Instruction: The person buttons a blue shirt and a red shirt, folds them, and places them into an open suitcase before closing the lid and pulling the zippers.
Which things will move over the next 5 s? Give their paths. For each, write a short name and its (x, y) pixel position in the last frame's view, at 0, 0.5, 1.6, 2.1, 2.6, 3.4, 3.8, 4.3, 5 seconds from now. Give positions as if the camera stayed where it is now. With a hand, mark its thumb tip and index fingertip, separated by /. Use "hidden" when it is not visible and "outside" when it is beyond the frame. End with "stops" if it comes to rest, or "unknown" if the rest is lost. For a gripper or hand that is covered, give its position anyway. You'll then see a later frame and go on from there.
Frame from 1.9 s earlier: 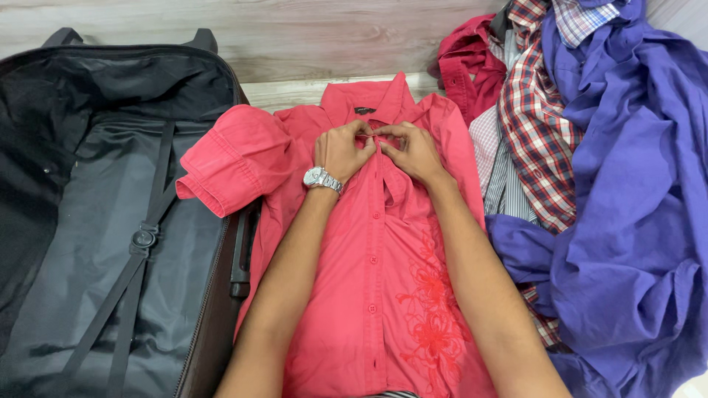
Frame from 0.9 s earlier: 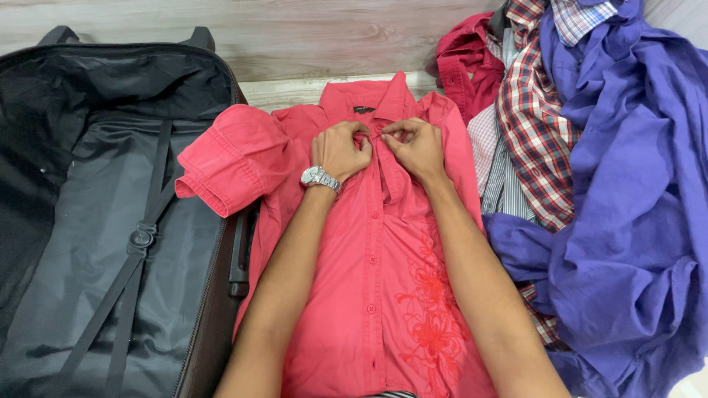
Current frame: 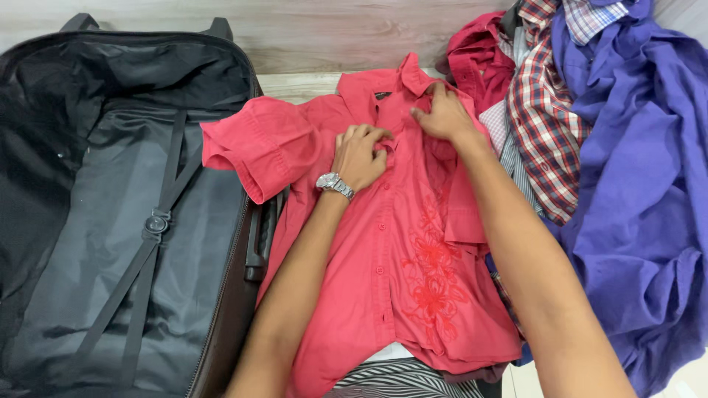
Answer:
left hand: (381, 150)/(387, 143) (381, 139)/(369, 138) (380, 180)/(376, 182) (378, 182)/(374, 183) (376, 160)/(368, 159) (389, 192)/(388, 188) (388, 190)/(383, 180) (397, 194)/(388, 179) (383, 178)/(390, 165)
right hand: (413, 112)/(432, 86) (399, 175)/(404, 166) (387, 192)/(396, 183) (389, 194)/(394, 186) (408, 170)/(416, 165) (411, 173)/(416, 151) (404, 200)/(400, 187) (401, 195)/(405, 195) (419, 173)/(429, 174)

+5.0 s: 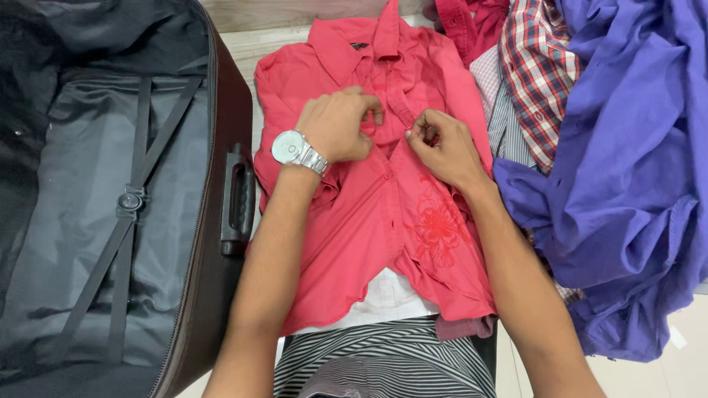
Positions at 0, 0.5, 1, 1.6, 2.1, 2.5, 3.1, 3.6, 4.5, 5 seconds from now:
coral-red embroidered shirt: (382, 171) (384, 179) (381, 170) (382, 171) (380, 173) (380, 178) (378, 178) (382, 181) (382, 191) (388, 189)
left hand: (369, 142)/(376, 126) (398, 164)/(398, 156) (391, 142)/(387, 134) (387, 153)/(384, 146) (365, 112)/(353, 130) (370, 101)/(364, 100) (355, 102)/(348, 100) (361, 55)/(317, 28) (404, 61)/(374, 33) (409, 75)/(447, 35)
right hand: (409, 134)/(420, 134) (420, 121)/(430, 118) (405, 149)/(394, 151) (417, 125)/(423, 133) (409, 185)/(415, 193) (417, 124)/(412, 120) (413, 146)/(414, 122) (404, 140)/(404, 130) (397, 75)/(388, 63) (449, 56)/(435, 49)

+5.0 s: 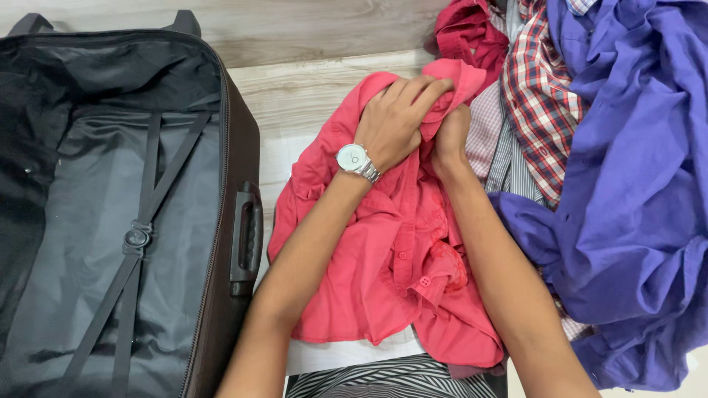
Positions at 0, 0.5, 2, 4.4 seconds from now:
coral-red embroidered shirt: (393, 221) (398, 205) (376, 165) (629, 148)
left hand: (410, 116)/(444, 81) (437, 87)/(441, 59) (332, 50)/(344, 45) unknown
right hand: (447, 97)/(434, 91) (444, 101)/(417, 89) (407, 157)/(375, 145) (620, 168)/outside

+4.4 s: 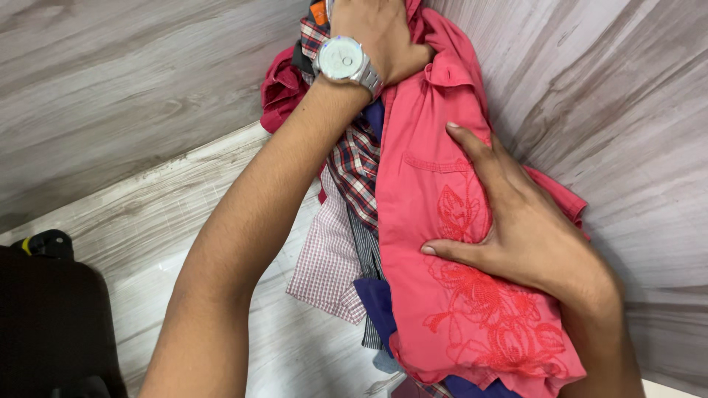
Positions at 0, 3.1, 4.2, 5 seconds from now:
coral-red embroidered shirt: (448, 205) (435, 215) stops
brown suitcase with black lining: (50, 326) (50, 326) outside outside
right hand: (427, 252)/(457, 124) (189, 235)/(184, 207) outside outside

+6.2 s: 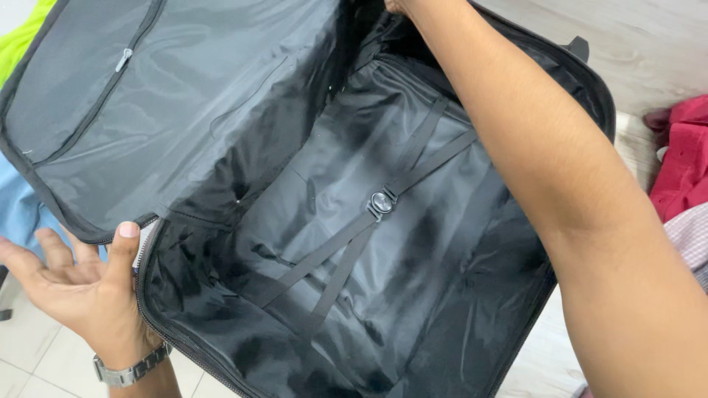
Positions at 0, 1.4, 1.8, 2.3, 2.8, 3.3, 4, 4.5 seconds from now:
brown suitcase with black lining: (360, 205) (408, 197) (458, 200) (547, 225) (531, 215) (541, 216) (535, 228) (559, 231)
left hand: (139, 236)/outside (226, 5)/(239, 19) outside (404, 29)/(425, 18) (426, 16)/outside outside/(702, 74) outside/(707, 94) outside

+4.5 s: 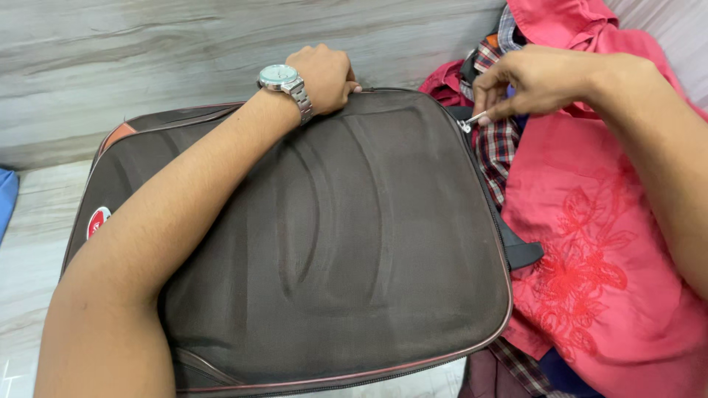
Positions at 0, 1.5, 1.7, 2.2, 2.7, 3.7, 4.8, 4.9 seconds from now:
brown suitcase with black lining: (293, 238) (282, 260) (281, 264) (270, 265) (252, 257) (228, 282) (208, 308) (219, 303)
left hand: (356, 88)/(349, 87) (412, 396)/(444, 359) (420, 391)/(436, 369) (423, 393)/(416, 383) outside outside outside/(27, 391) (36, 388)/(31, 381)
right hand: (478, 131)/(481, 122) outside/(448, 386) outside/(446, 385) outside/(441, 378) (411, 374)/(411, 354) outside (10, 379)/outside (21, 358)/(34, 332)

